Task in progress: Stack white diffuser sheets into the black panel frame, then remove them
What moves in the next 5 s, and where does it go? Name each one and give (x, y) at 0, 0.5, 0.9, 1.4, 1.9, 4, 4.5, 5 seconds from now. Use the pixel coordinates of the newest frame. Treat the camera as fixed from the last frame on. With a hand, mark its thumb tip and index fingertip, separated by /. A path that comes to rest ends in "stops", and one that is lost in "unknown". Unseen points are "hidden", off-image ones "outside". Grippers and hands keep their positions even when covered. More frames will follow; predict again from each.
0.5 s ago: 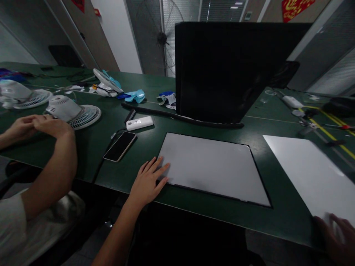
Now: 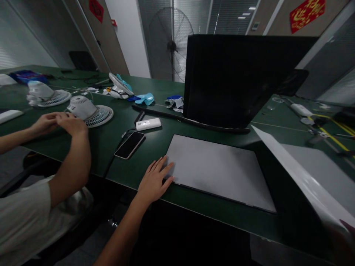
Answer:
translucent diffuser sheet: (327, 171) (327, 171) (327, 171) (281, 170) (259, 169) (217, 168) stops
translucent diffuser sheet: hidden hidden hidden hidden (328, 186) (328, 186) (271, 183) (239, 182)
left hand: (172, 177)/(174, 163) (163, 179)/(171, 166) (162, 176)/(170, 166) (167, 175)/(170, 165) (167, 175)/(170, 166) (167, 174)/(170, 168) (166, 173)/(168, 167) (165, 172)/(162, 157)

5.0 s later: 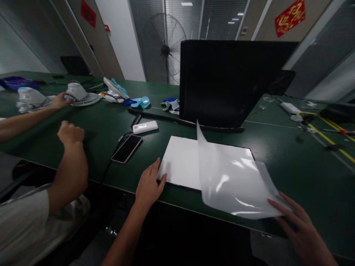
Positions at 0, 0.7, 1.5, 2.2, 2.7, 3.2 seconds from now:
black panel frame: (213, 168) (213, 168) (213, 168) (215, 170) (220, 178) (217, 177)
translucent diffuser sheet: (236, 180) (213, 169) (212, 166) (214, 168) (219, 175) (216, 174)
left hand: (164, 174)/(160, 159) (158, 176)/(167, 165) (160, 174)/(166, 168) (163, 175)/(166, 166) stops
right hand: (277, 218)/(270, 201) (261, 209)/(257, 191) (264, 206)/(266, 188) (274, 186)/(268, 184) (286, 201)/(269, 192) (274, 207)/(268, 194)

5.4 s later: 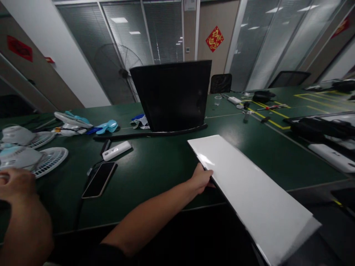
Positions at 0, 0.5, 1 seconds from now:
black panel frame: (240, 185) (257, 180) (256, 182)
translucent diffuser sheet: (244, 183) (265, 172) (271, 175)
left hand: (214, 164)/(213, 164) (234, 159)/(230, 159) (233, 159)/(228, 158)

